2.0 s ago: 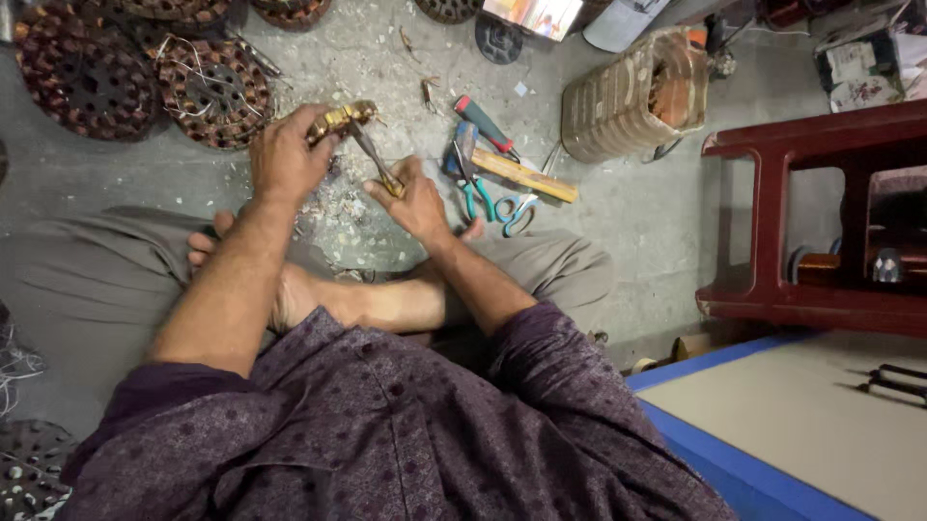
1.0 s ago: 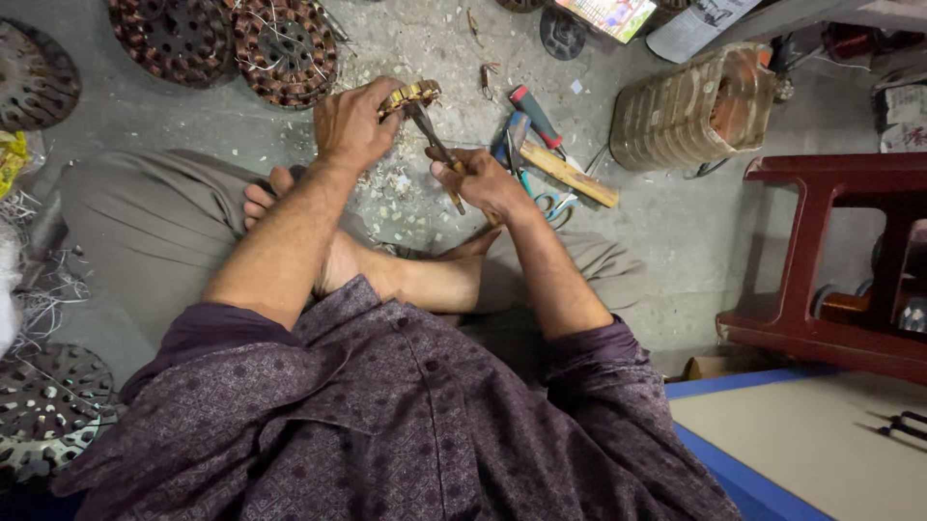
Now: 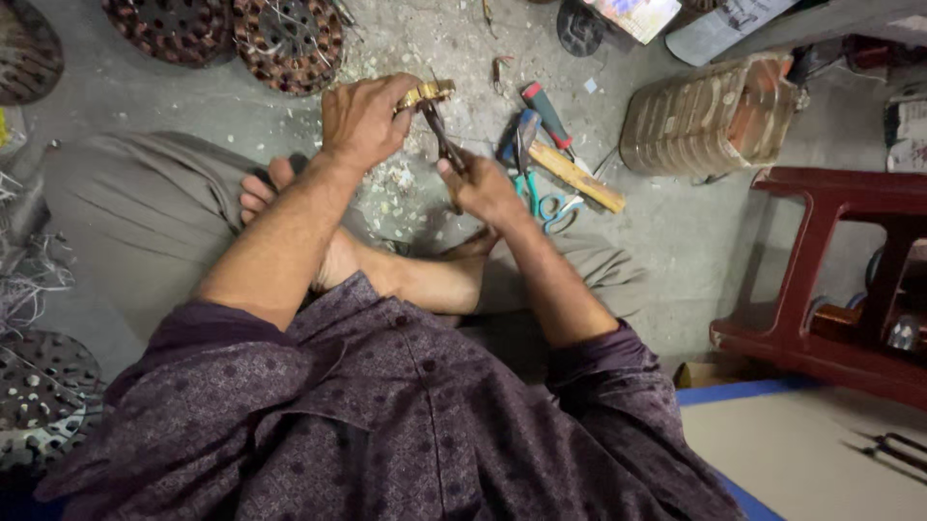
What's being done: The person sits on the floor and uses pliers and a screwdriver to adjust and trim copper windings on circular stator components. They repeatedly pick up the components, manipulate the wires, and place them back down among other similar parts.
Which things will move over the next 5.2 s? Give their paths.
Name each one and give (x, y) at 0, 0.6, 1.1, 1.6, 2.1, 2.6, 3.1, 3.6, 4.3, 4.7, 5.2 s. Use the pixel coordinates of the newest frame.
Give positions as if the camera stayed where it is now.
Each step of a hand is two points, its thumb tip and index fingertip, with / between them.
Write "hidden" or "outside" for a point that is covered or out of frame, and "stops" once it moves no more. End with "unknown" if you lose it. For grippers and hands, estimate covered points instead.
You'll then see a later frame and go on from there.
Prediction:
yellow-handled cutting pliers: (449, 149) (446, 154) (455, 152) (450, 166) (450, 164) (441, 159) (453, 152) (455, 173) (460, 182) (454, 168) (483, 154)
right hand: (444, 171)/(452, 161) (430, 163)/(456, 160) (429, 160)/(461, 163) (435, 176)/(434, 160) (443, 171)/(438, 161) (424, 174)/(460, 163) (419, 159)/(440, 164) (439, 171)/(433, 170) (449, 179)/(443, 161) (448, 175)/(447, 165) (432, 174)/(453, 174)

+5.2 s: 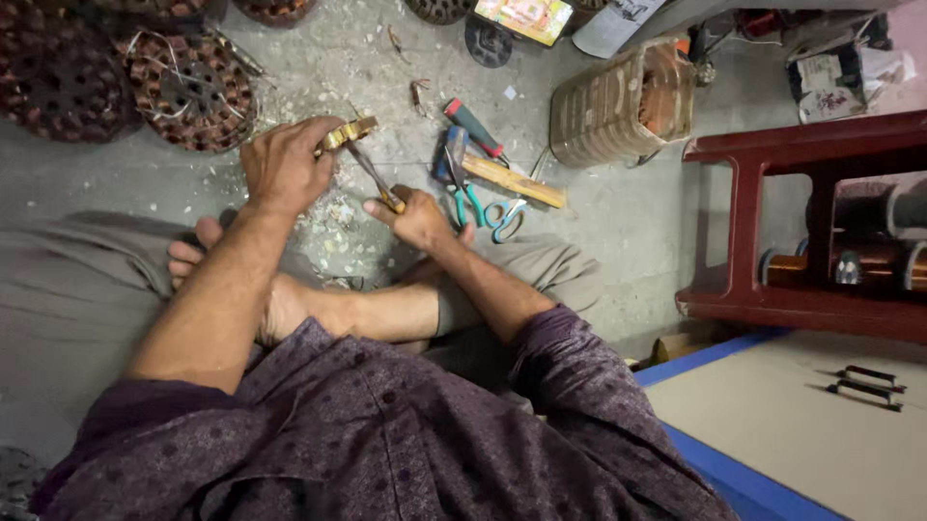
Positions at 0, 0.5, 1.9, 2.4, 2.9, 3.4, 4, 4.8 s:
brown stator with cut copper windings: (342, 136) (334, 127) (259, 89) (272, 110) (277, 108) (298, 123) (310, 126) (296, 119)
yellow-handled cutting pliers: (381, 185) (383, 181) (374, 219) stops
teal-handled needle-nose pliers: (463, 191) (463, 191) (418, 193) (350, 197) (338, 188) (320, 228) (372, 190) (388, 204)
left hand: (330, 157)/(337, 124) (327, 141)/(328, 113) (243, 99)/(220, 89) (266, 113)/(235, 76) (274, 114)/(226, 85) (288, 135)/(266, 89) (252, 93)/(320, 114) (293, 127)/(267, 90)
right hand: (366, 206)/(390, 202) (371, 197)/(400, 190) (410, 196)/(423, 210) (353, 204)/(374, 222) (338, 193)/(358, 218) (353, 208)/(359, 256) (368, 201)/(397, 203) (391, 217)/(394, 226)

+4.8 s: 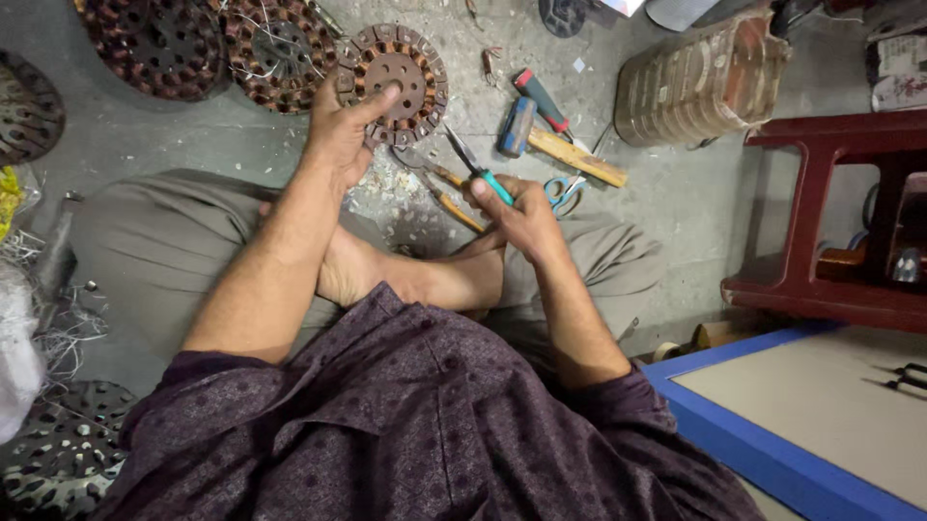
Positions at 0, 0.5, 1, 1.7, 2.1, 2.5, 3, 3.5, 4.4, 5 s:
brown stator with cut copper windings: (391, 84) (402, 88) (410, 97) (439, 120) (385, 81) (386, 69) (380, 78) (386, 81) (393, 81) (404, 96)
teal-handled needle-nose pliers: (482, 174) (472, 174) (453, 174) (476, 188) (647, 168) (756, 124) (480, 167) (464, 168) (460, 169) (448, 197)
left hand: (393, 92)/(361, 53) (409, 104)/(387, 59) (414, 109)/(398, 58) (443, 142)/(428, 95) (395, 89)/(351, 47) (392, 84)/(366, 41) (389, 87)/(360, 48) (399, 93)/(361, 51) (401, 89)/(368, 47) (411, 106)/(397, 56)
right hand: (478, 188)/(474, 197) (459, 184)/(477, 191) (458, 173)/(452, 211) (468, 193)/(473, 218) (629, 185)/(675, 158) (736, 137)/(753, 141) (473, 184)/(474, 191) (454, 177)/(476, 186) (448, 181)/(464, 191) (458, 182)/(458, 220)

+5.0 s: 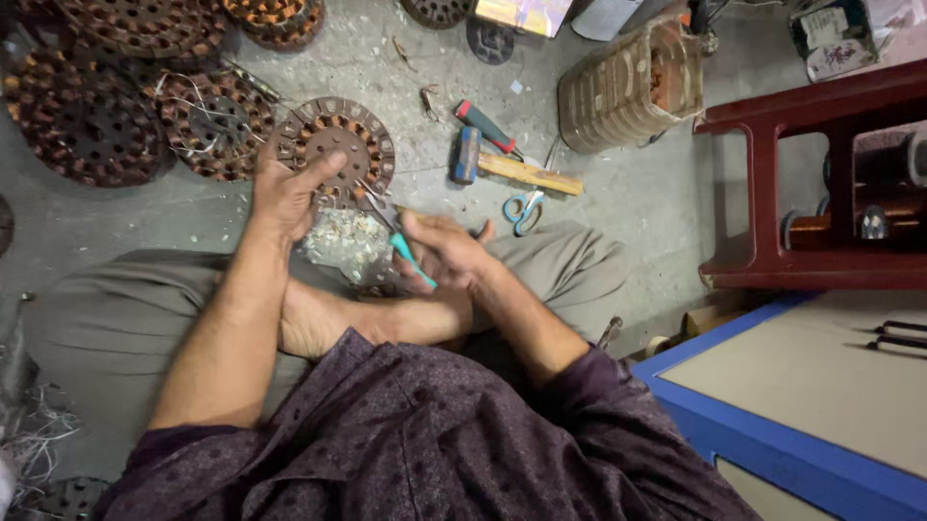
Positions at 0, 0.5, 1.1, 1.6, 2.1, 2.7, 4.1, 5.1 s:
brown stator with cut copper windings: (335, 152) (374, 165) (327, 147) (326, 137) (316, 141) (313, 142) (335, 171) (315, 138)
teal-handled needle-nose pliers: (397, 239) (421, 226) (468, 240) (678, 118) (417, 207) (408, 209) (391, 273) (583, 159)
left hand: (341, 161)/(322, 116) (382, 178)/(357, 142) (338, 148)/(288, 112) (330, 149)/(308, 119) (325, 145)/(302, 124) (329, 145)/(309, 114) (325, 176)/(340, 146) (321, 143)/(302, 126)
right hand: (403, 223)/(411, 259) (416, 239)/(434, 261) (457, 251)/(466, 233) (670, 140)/(683, 140) (412, 222)/(414, 229) (396, 226)/(416, 218) (403, 253)/(416, 297) (572, 173)/(570, 172)

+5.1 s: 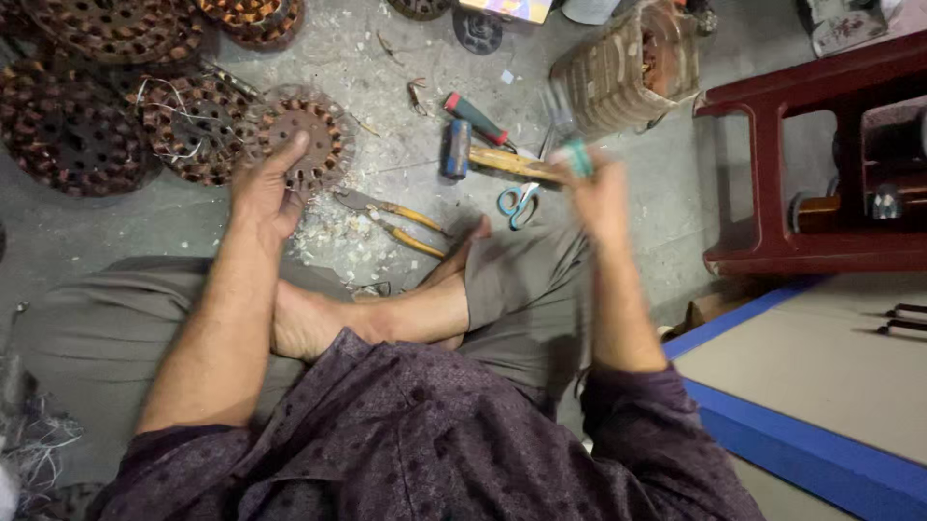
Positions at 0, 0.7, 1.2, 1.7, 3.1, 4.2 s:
brown stator with cut copper windings: (297, 139) (299, 138) (305, 134) (328, 157) (293, 136) (324, 142)
teal-handled needle-nose pliers: (572, 149) (374, 207) (358, 220) (377, 255) (514, 159) (372, 235)
left hand: (303, 144)/(284, 127) (303, 141)/(262, 138) (308, 144)/(296, 135) (308, 167)/(323, 141) (305, 143)/(286, 119) (319, 154)/(318, 123)
right hand: (561, 164)/(560, 162) (367, 218)/(382, 235) (373, 210)/(367, 242) (387, 232)/(400, 274) (501, 168)/(501, 175) (392, 216)/(394, 250)

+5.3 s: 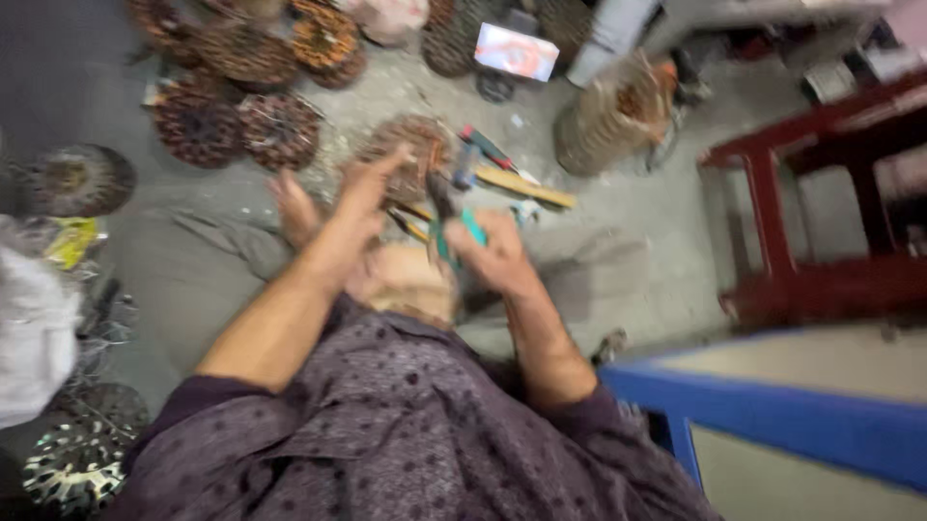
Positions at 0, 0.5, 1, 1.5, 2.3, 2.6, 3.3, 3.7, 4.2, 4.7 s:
brown stator with cut copper windings: (406, 156) (371, 124) (358, 146) (358, 155) (392, 187) (379, 190) (373, 176) (381, 171) stops
teal-handled needle-nose pliers: (453, 224) (652, 128) (586, 216) hidden hidden hidden hidden hidden hidden hidden
yellow stator with bright copper coils: (324, 39) (324, 39) (324, 39) (304, 27) (363, 116) (240, 112) (136, 188) stops
dark stator with orange copper coils: hidden hidden hidden (308, 3) (308, 3) (308, 3) (308, 3) (308, 3) outside (330, 46)
left hand: (409, 146)/(410, 140) (372, 117)/(365, 105) (356, 136)/(356, 140) (355, 145)/(354, 153) (390, 172)/(383, 182) (391, 156)/(388, 165) (378, 155)/(373, 159) (383, 165)/(378, 165) (382, 166)/(370, 172) (382, 164)/(374, 171)
right hand: (450, 233)/(451, 255) (651, 139)/(656, 139) (580, 226)/(592, 226) (284, 2)/outside (338, 100)/(349, 98) (242, 112)/(222, 94) (337, 65)/(313, 75) (496, 58)/(491, 52) outside (298, 13)/(302, 3)

